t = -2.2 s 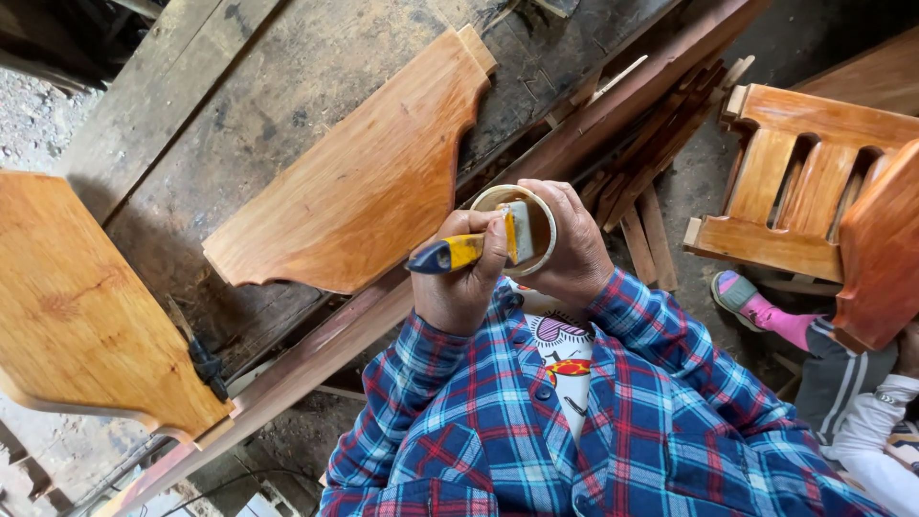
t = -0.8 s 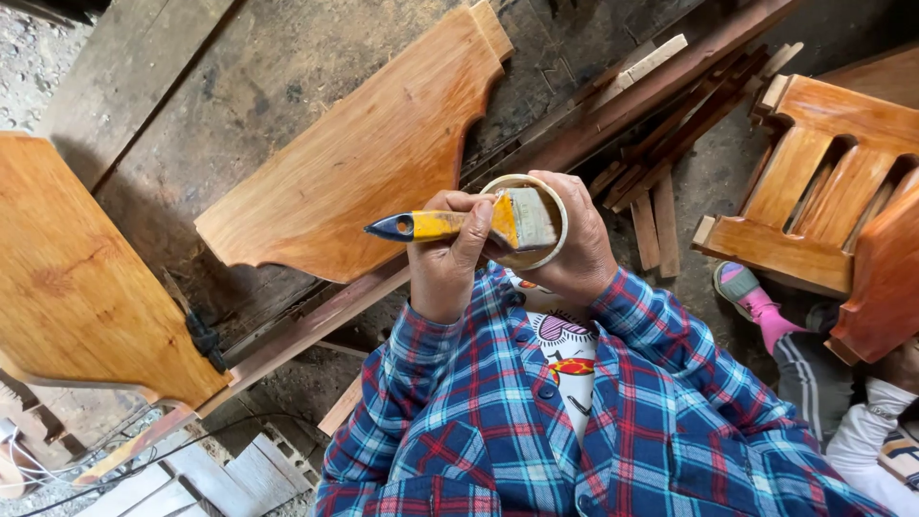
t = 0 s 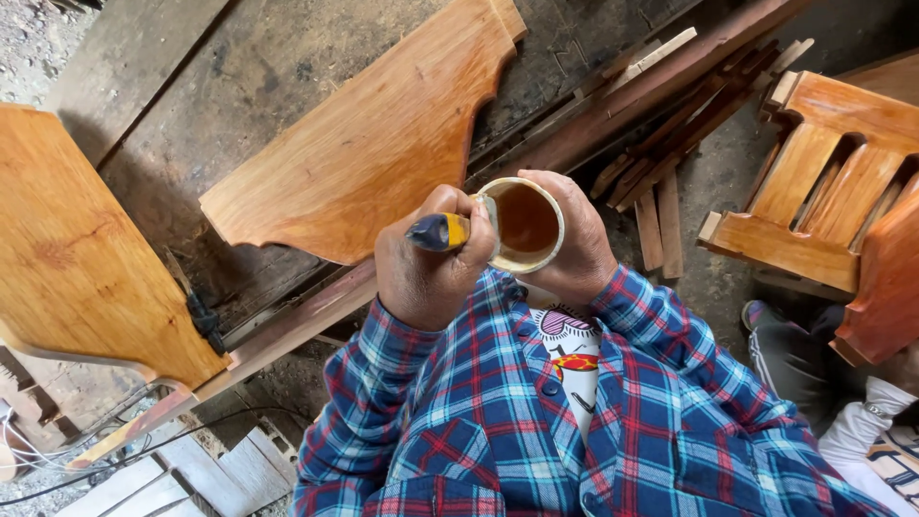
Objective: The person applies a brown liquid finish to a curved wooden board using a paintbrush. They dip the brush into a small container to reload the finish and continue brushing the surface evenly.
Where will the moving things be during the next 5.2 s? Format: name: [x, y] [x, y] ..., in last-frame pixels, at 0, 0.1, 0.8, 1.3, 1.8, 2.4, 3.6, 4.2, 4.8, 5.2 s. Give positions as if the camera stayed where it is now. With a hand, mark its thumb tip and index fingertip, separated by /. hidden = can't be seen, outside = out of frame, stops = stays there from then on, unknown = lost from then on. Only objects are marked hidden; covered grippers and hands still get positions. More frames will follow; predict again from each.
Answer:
paintbrush with yellow and blue handle: [457, 230] [461, 229] [545, 221] [515, 242] [516, 244] [520, 239] [555, 214] [532, 223] [530, 240] [551, 248]
small white plastic cup of finish: [518, 225] [520, 232] [546, 257] [564, 239] [571, 226] [574, 224] [567, 218] [555, 225] stops
left hand: [484, 209]/[478, 222] [489, 212]/[481, 226] [549, 232]/[526, 224] [559, 229]/[553, 220] [529, 234]/[527, 211] [526, 229]/[525, 208] [561, 203]/[548, 206] [550, 204]/[535, 215] [555, 214]/[548, 225] [562, 218]/[552, 229]
right hand: [495, 270]/[523, 182] [497, 275]/[525, 187] [506, 273]/[538, 206] [531, 273]/[568, 197] [541, 263]/[586, 185] [539, 256]/[593, 185] [534, 251]/[576, 178] [529, 256]/[566, 183] [533, 251]/[571, 179] [537, 249]/[573, 182]

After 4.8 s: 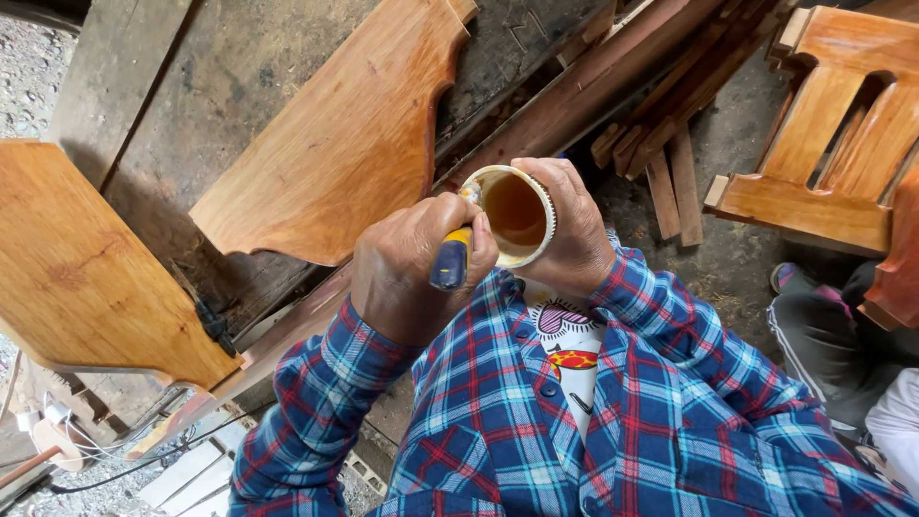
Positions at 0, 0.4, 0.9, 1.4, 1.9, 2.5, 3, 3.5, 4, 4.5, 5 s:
paintbrush with yellow and blue handle: [457, 244] [481, 249] [478, 251] [493, 257] [433, 245] [482, 253] [421, 191] [375, 190] [369, 211] [375, 198] [354, 183]
small white plastic cup of finish: [508, 217] [511, 217] [510, 224] [508, 235] [536, 200] [528, 153] [498, 110] outside outside outside outside
left hand: [480, 215]/[475, 226] [490, 217]/[481, 230] [489, 221]/[477, 235] [494, 228]/[480, 244] [458, 232]/[458, 222] [507, 272]/[498, 243] [417, 199]/[406, 169] [341, 212]/[355, 185] [343, 229]/[361, 208] [346, 213]/[368, 194] [336, 194]/[346, 177]
right hand: [489, 246]/[516, 170] [493, 243]/[516, 173] [491, 256]/[512, 179] [487, 261]/[505, 188] [513, 242]/[538, 151] [515, 190]/[545, 100] [488, 157]/[497, 61] outside outside outside outside

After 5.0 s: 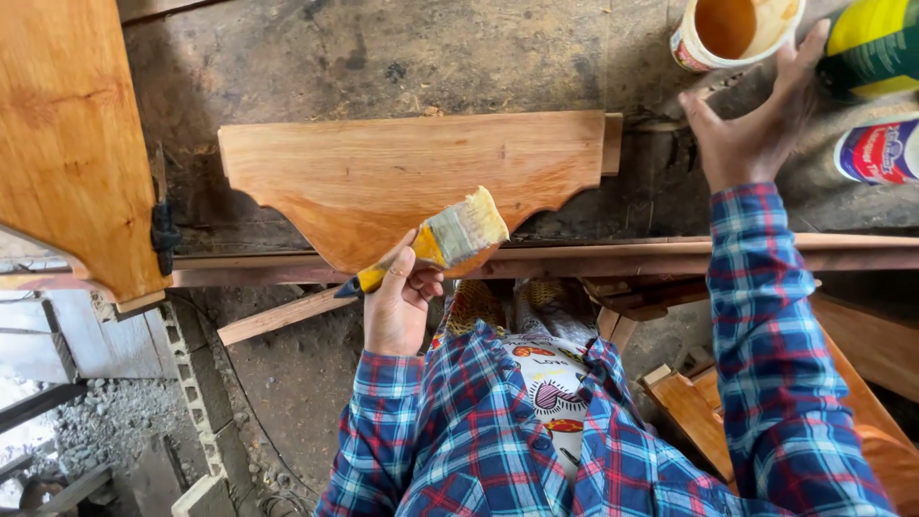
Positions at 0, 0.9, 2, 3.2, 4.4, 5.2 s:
paintbrush with yellow and blue handle: [425, 247] [479, 195] [520, 173] [495, 170] [475, 184] [407, 215]
left hand: [407, 252]/[417, 231] [474, 188]/[481, 176] [523, 162]/[527, 157] [509, 162]/[517, 156] [482, 179]/[493, 174] [411, 207]/[414, 210]
right hand: [685, 92]/[825, 31] [818, 215]/[837, 206] [688, 175]/[695, 159] [686, 172]/[687, 171] [687, 176]/[684, 176] [687, 177]/[682, 181]

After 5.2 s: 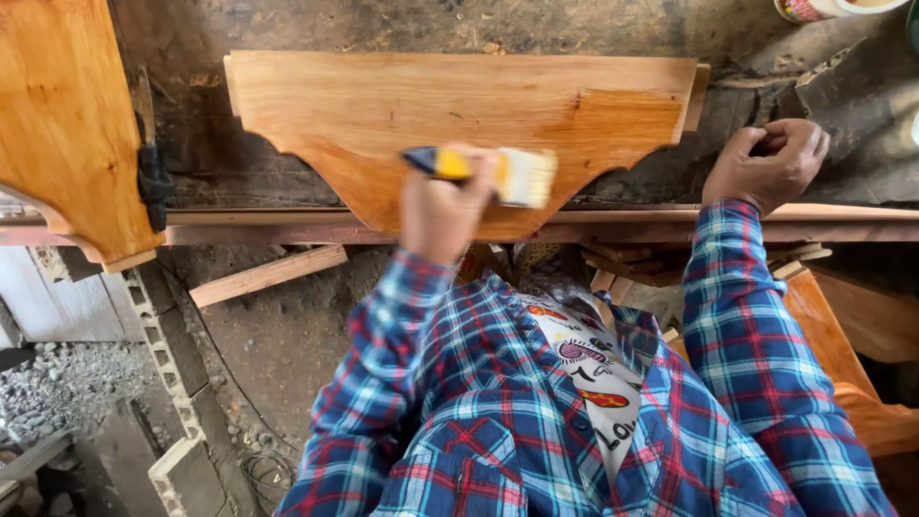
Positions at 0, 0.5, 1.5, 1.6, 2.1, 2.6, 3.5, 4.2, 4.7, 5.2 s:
paintbrush with yellow and blue handle: [481, 169] [525, 169] [351, 163] [255, 156] [382, 163] [418, 166] [376, 162] [258, 170] [470, 229] [393, 211]
left hand: [490, 160]/[488, 164] [531, 158]/[532, 161] [356, 155]/[357, 154] [264, 143]/[261, 145] [380, 150]/[383, 151] [432, 157]/[432, 172] [374, 159]/[366, 165] [273, 157]/[279, 168] [480, 230]/[481, 227] [409, 203]/[415, 210]

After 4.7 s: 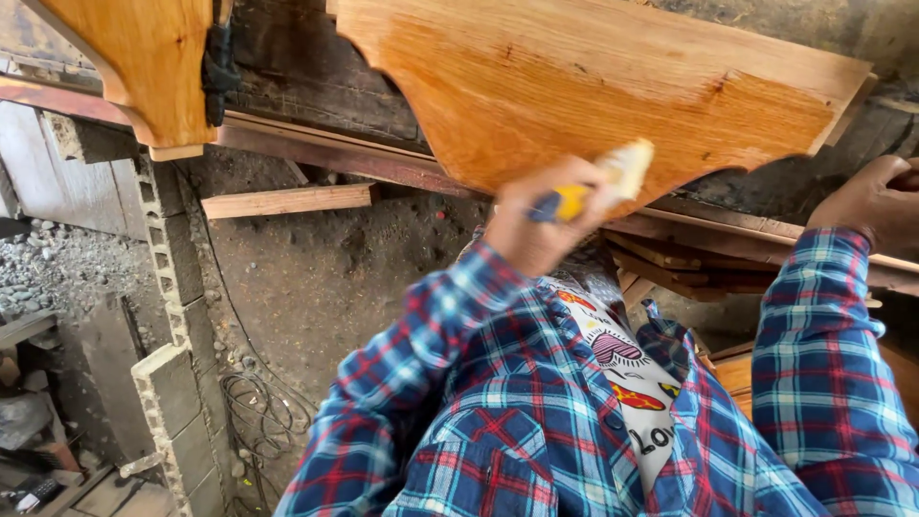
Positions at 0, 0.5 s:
paintbrush with yellow and blue handle: [589, 190] [515, 150]
left hand: [601, 194]/[601, 190] [536, 144]/[542, 154]

